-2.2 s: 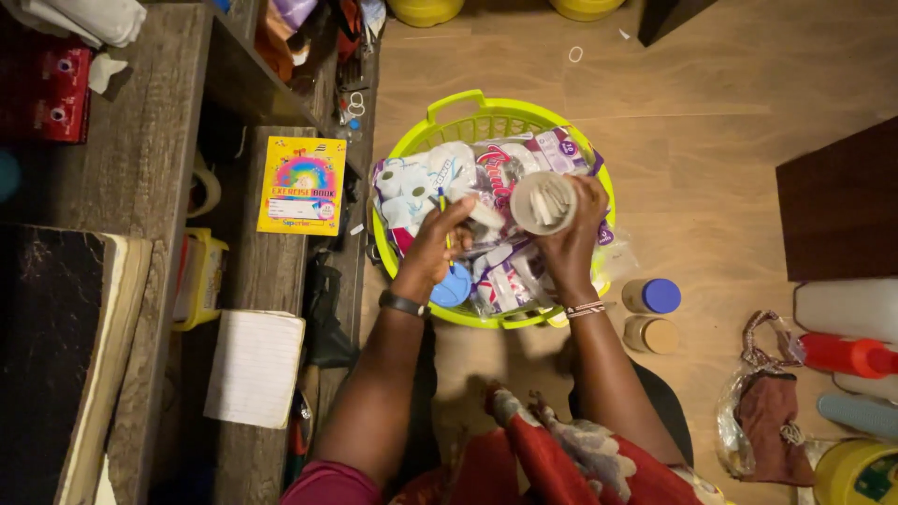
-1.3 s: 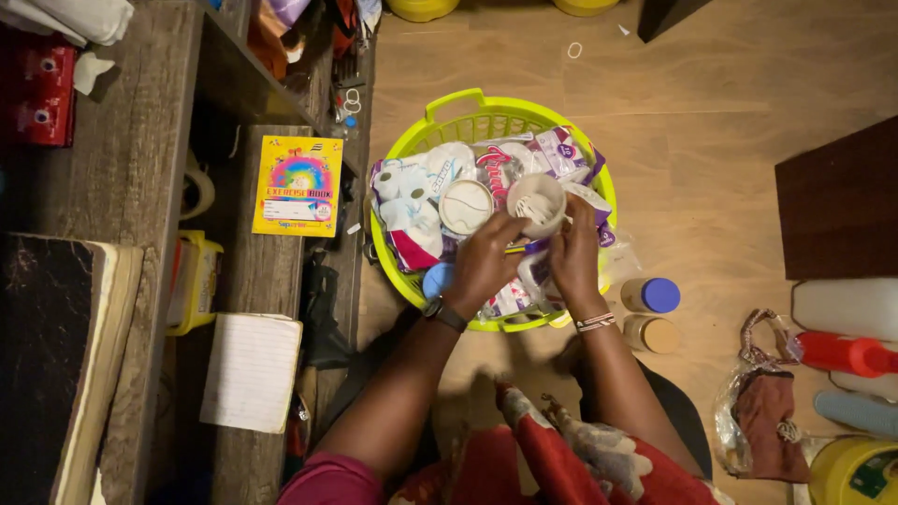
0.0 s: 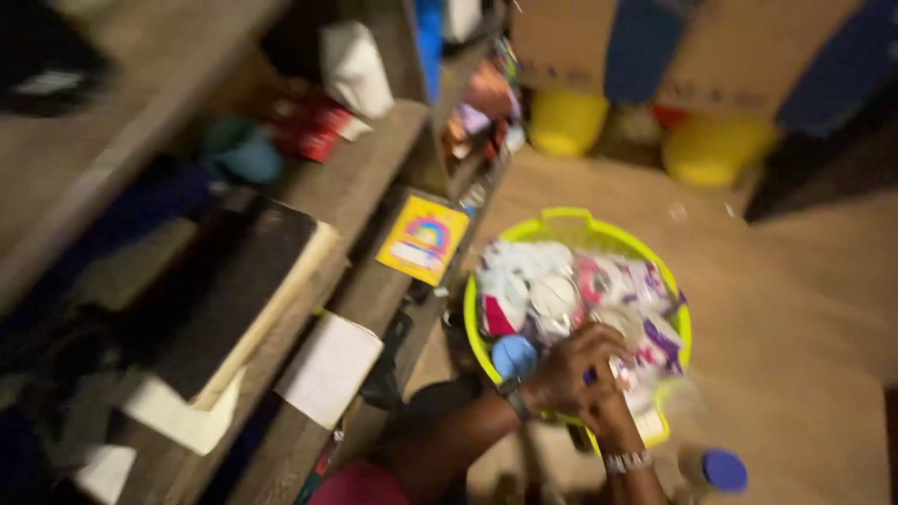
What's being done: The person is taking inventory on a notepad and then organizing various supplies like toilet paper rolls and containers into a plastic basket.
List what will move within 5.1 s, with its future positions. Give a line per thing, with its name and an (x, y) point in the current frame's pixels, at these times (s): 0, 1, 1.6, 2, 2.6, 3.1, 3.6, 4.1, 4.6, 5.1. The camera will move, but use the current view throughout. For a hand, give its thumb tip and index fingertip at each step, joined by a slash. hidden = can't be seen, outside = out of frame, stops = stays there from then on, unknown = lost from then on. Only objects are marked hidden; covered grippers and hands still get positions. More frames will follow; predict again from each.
yellow pen with blue cap: (588, 382) (567, 421) (571, 419) (589, 422) hidden hidden hidden hidden hidden hidden
square red lid: hidden outside outside outside (701, 437) (557, 471) (555, 471) (544, 477) (556, 471) (548, 473)
square translucent plastic container: hidden hidden hidden outside outside (552, 472) (551, 472) (542, 479) (552, 472) (545, 475)
left hand: (622, 385)/(628, 360) outside outside outside (636, 487)/(632, 490) outside (608, 465)/(638, 441) (591, 468)/(610, 434) (550, 434)/(560, 407) (508, 437)/(498, 403)
right hand: (582, 388)/(587, 350) (583, 400)/(569, 405) (586, 397)/(572, 403) (603, 396)/(591, 410) (649, 424)/(622, 389) (618, 441)/(603, 415) (607, 408)/(597, 396) (589, 411)/(574, 408) (595, 408)/(579, 405) (596, 412)/(581, 409)

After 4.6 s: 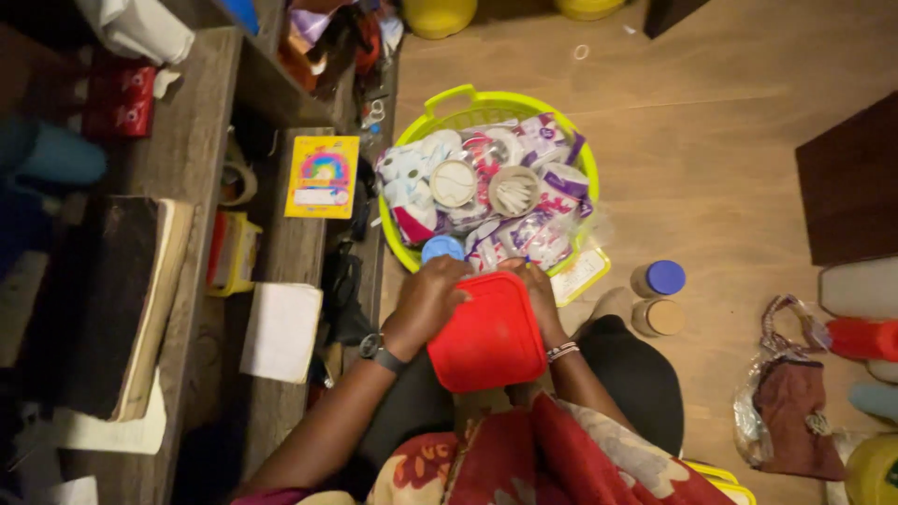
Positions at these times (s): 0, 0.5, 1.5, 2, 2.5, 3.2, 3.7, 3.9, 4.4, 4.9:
yellow pen with blue cap: hidden hidden (501, 281) (499, 245) (500, 244) (501, 249) (502, 251) (499, 249) (497, 255) (505, 249)
square red lid: (485, 331) (481, 335) (432, 248) (438, 266) (441, 267) (441, 266) (429, 271) (429, 269) (437, 267) (376, 313)
square translucent plastic container: (487, 334) (482, 338) (469, 256) (475, 264) (477, 265) (478, 263) (463, 251) (465, 249) (463, 244) (446, 268)
left hand: (470, 303)/(472, 276) (439, 320)/(420, 295) (422, 306)/(418, 313) (468, 317)/(477, 332) (464, 251)/(471, 212) (467, 255)/(478, 224) (458, 267)/(451, 259) (461, 264)/(459, 246) (474, 268)/(473, 248) (394, 329)/(403, 335)
right hand: (513, 265)/(501, 268) (513, 268)/(503, 270) (525, 248)/(503, 216) (486, 239)/(477, 217) (490, 242)/(482, 219) (491, 246)/(488, 223) (496, 251)/(487, 224) (493, 247)/(484, 220) (486, 253)/(481, 226) (499, 249)/(496, 234)

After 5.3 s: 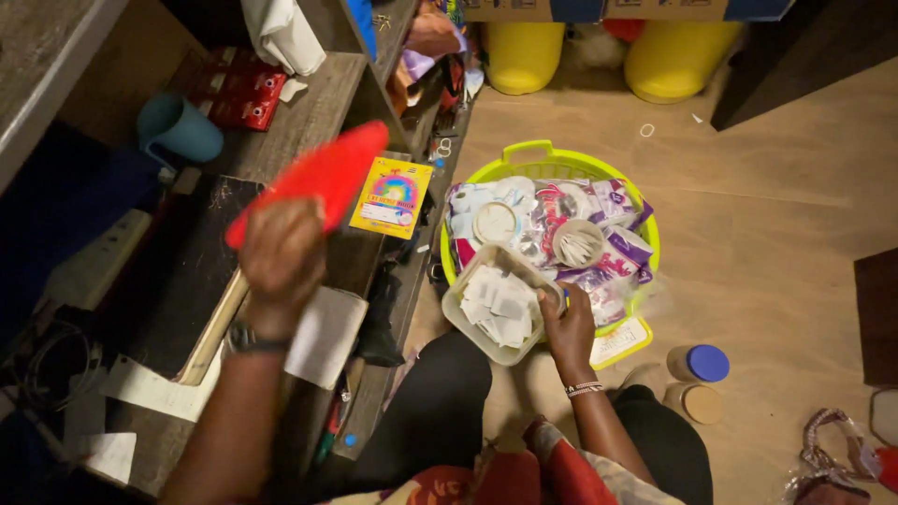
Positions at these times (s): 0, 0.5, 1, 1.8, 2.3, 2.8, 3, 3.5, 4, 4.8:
square red lid: (309, 187) (268, 167) stops
bunch of white sachets: hidden hidden hidden (522, 298) (523, 288) (588, 226) (590, 241) (588, 242) stops
left hand: (326, 229)/(327, 226) (324, 218)/(296, 174) (516, 300)/(531, 293) (515, 295)/(513, 294) (507, 278)/(507, 273) (575, 229)/(569, 226) (574, 239)/(571, 239) (579, 254)/(584, 235) (575, 260)/(595, 249) (565, 246)/(572, 230)
right hand: (541, 296)/(559, 285) (545, 296)/(561, 286) (562, 289)/(559, 286) stops

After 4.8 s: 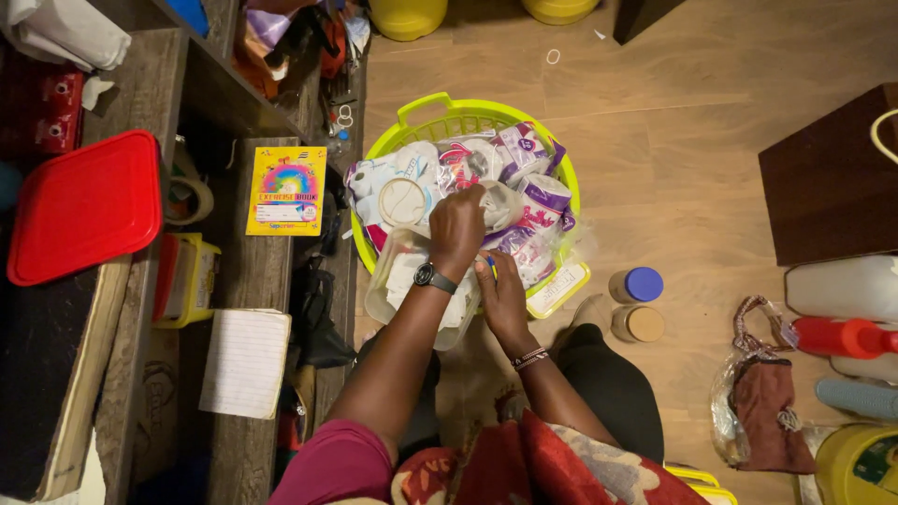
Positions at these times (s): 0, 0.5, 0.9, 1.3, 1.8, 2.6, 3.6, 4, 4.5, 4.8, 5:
bunch of white sachets: hidden hidden hidden hidden hidden (440, 273) (477, 207) (483, 205) (475, 210) (481, 206) (488, 206)
left hand: (478, 212)/(481, 193) (489, 208)/(491, 203) (483, 203)/(486, 203) (477, 205)/(480, 197) (411, 273)/(422, 269) (418, 277)/(426, 270) (470, 202)/(472, 187) (476, 213)/(482, 200) (457, 211)/(455, 198) (459, 208)/(459, 196) (462, 207)/(463, 201)

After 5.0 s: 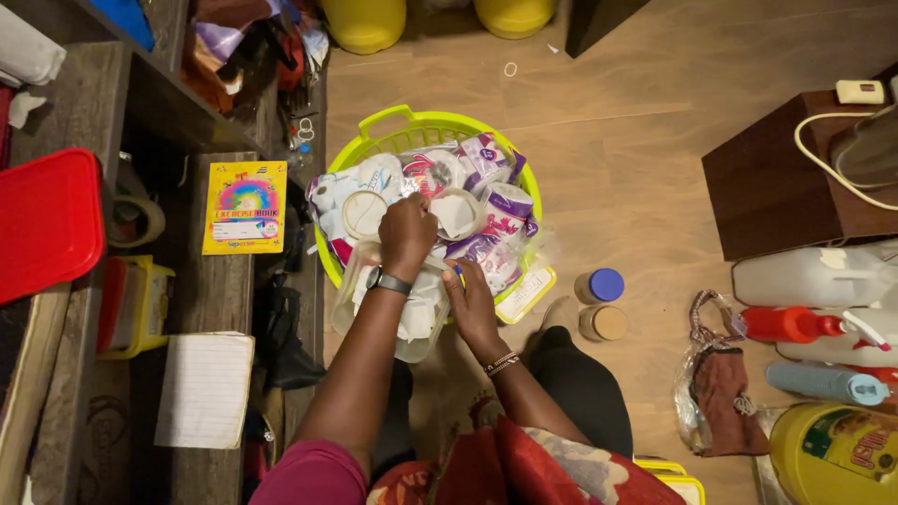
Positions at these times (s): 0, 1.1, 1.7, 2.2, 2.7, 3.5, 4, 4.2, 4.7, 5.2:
yellow pen with blue cap: (462, 276) (459, 276) (460, 278) (459, 279) (471, 286) (453, 319) (446, 322) (451, 326) (458, 334) (464, 339)
square red lid: (39, 224) (39, 224) (39, 224) (39, 224) (117, 253) (395, 299) (386, 303) (392, 314) (366, 285) (402, 277)
square translucent plastic container: (393, 299) (398, 301) (400, 300) (388, 303) (390, 303) (398, 300) (388, 299) (391, 305) (366, 294) (399, 286)
left hand: (427, 217)/(428, 211) (386, 280)/(386, 286) (374, 266)/(377, 264) (129, 255)/(68, 222) (40, 306)/outside (369, 267)/(346, 250) (357, 271)/(346, 258) (368, 304)/(346, 267) (315, 281)/(314, 255) (392, 368)/(357, 302)
right hand: (447, 272)/(447, 264) (445, 274)/(446, 265) (445, 274)/(445, 265) (444, 277)/(445, 266) (457, 279)/(457, 267) (427, 307)/(438, 293) (409, 324)/(425, 291) (416, 331)/(423, 294) (418, 352)/(424, 293) (472, 293)/(465, 294)

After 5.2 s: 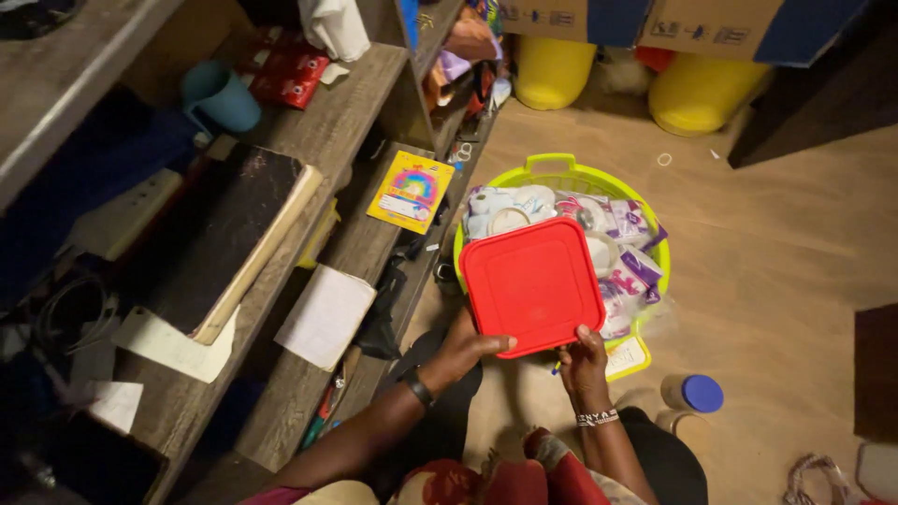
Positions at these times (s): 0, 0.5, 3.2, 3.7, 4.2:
round white jar lid: (509, 222) (509, 222) (509, 222) (509, 222) (544, 214)
yellow pen with blue cap: (557, 366) (556, 356) (582, 336) (611, 334) (670, 311)
square red lid: (532, 286) (448, 224) hidden hidden hidden
square translucent plastic container: (532, 290) (452, 234) hidden hidden hidden
left hand: (523, 342)/(508, 282) (437, 268)/(436, 245) (632, 58)/(555, 73) (528, 295)/(521, 293) (542, 240)/(521, 195)
right hand: (581, 329)/(574, 328) (556, 317)/(533, 315) (569, 317)/(559, 322) (600, 318)/(592, 320) (649, 296)/(644, 296)

